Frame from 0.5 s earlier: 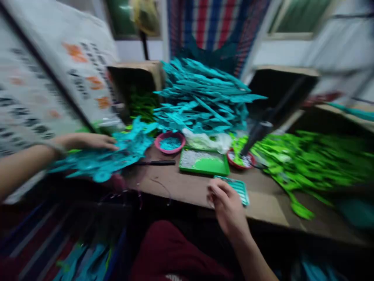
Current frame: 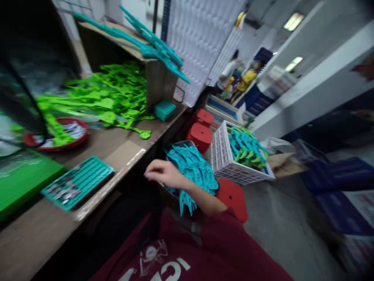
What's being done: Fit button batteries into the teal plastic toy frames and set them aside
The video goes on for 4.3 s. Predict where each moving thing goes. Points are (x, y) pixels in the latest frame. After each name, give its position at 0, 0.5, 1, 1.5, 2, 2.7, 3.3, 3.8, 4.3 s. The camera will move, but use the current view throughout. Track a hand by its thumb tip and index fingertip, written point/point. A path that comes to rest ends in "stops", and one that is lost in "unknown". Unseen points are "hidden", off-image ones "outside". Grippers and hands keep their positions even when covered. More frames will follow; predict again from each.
teal plastic toy frame: hidden hidden (203, 153) (212, 143) (89, 159) (61, 170) outside outside outside
right hand: (148, 173)/(149, 173) (209, 165)/(212, 164) (206, 172)/(208, 165) (207, 172)/(217, 159) (152, 183)/(149, 172) (33, 179)/(17, 184) (84, 209)/(84, 213) (64, 234)/(48, 245) (78, 239)/(76, 249)

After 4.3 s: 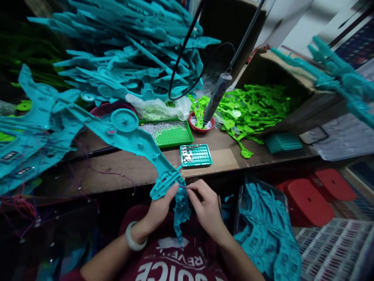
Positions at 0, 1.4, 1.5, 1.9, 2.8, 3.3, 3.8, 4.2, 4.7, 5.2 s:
teal plastic toy frame: (159, 162) (171, 157) (173, 157) (175, 155) (175, 155) (178, 154) (181, 153) (180, 155) (179, 154) (198, 158)
left hand: (176, 183)/(179, 176) (175, 184)/(170, 171) (176, 185)/(171, 171) (177, 182)/(171, 169) (178, 183)/(170, 170) (178, 182)/(171, 172) (182, 183)/(174, 173) (179, 179)/(174, 170) (182, 174)/(176, 167) (193, 190)/(195, 188)
right hand: (191, 189)/(187, 193) (185, 188)/(183, 190) (186, 185)/(184, 189) (184, 182)/(182, 183) (188, 183)/(187, 186) (184, 173)/(184, 170) (179, 174)/(180, 175) (197, 154)/(195, 155) (196, 154)/(195, 153) (231, 140)/(232, 143)

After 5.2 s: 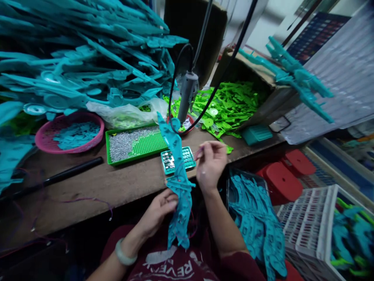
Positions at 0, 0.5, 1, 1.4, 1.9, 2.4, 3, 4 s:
teal plastic toy frame: (179, 165) (153, 169) (112, 181) (125, 173) (126, 143) (125, 143) (131, 142) (125, 143)
left hand: (177, 202)/(180, 197) (176, 208)/(178, 194) (160, 217)/(159, 202) (163, 214)/(163, 207) (155, 189)/(158, 187) (157, 196)/(158, 184) (159, 198)/(161, 177) (154, 183)/(160, 183)
right hand: (207, 144)/(208, 146) (199, 142)/(201, 144) (228, 160)/(227, 161) (181, 150)/(180, 150) (181, 150)/(180, 152) (180, 152)/(180, 154) (156, 193)/(156, 195) (177, 151)/(176, 153)

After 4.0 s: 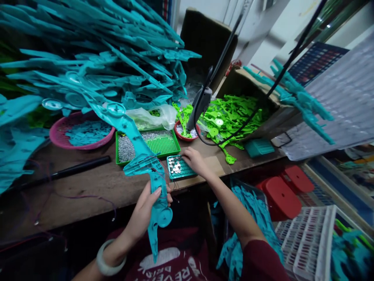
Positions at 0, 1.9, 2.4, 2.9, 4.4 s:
teal plastic toy frame: (138, 144) hidden outside stops
left hand: (163, 185)/(168, 186) outside outside (165, 266)/(168, 247) (217, 201)/(219, 195)

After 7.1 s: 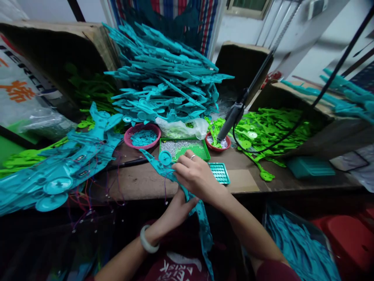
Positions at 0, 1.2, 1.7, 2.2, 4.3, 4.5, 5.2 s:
teal plastic toy frame: (187, 190) (180, 184) (156, 171) (175, 174) (159, 183) (158, 180) (166, 175)
right hand: (174, 171)/(175, 175) (248, 193)/(236, 202) (269, 223)/(265, 223) (203, 176)/(198, 163) unknown

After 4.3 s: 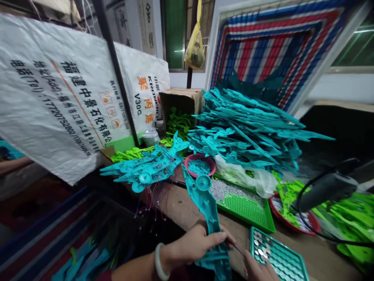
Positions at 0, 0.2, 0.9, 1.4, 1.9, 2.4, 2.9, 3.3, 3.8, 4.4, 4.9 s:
teal plastic toy frame: (212, 221) (212, 217) (215, 216) (215, 217) (218, 218) (222, 217) (227, 221) (232, 225) (242, 228) (236, 230) (236, 229)
left hand: (229, 234)/(237, 243) (230, 224)/(236, 231) (219, 230)/(221, 231) (219, 243)/(221, 232) (221, 247)/(221, 232) (222, 248)/(218, 229) (223, 248)/(221, 234) (228, 250)/(225, 238) (238, 256)/(231, 242) (236, 252)/(228, 241) outside

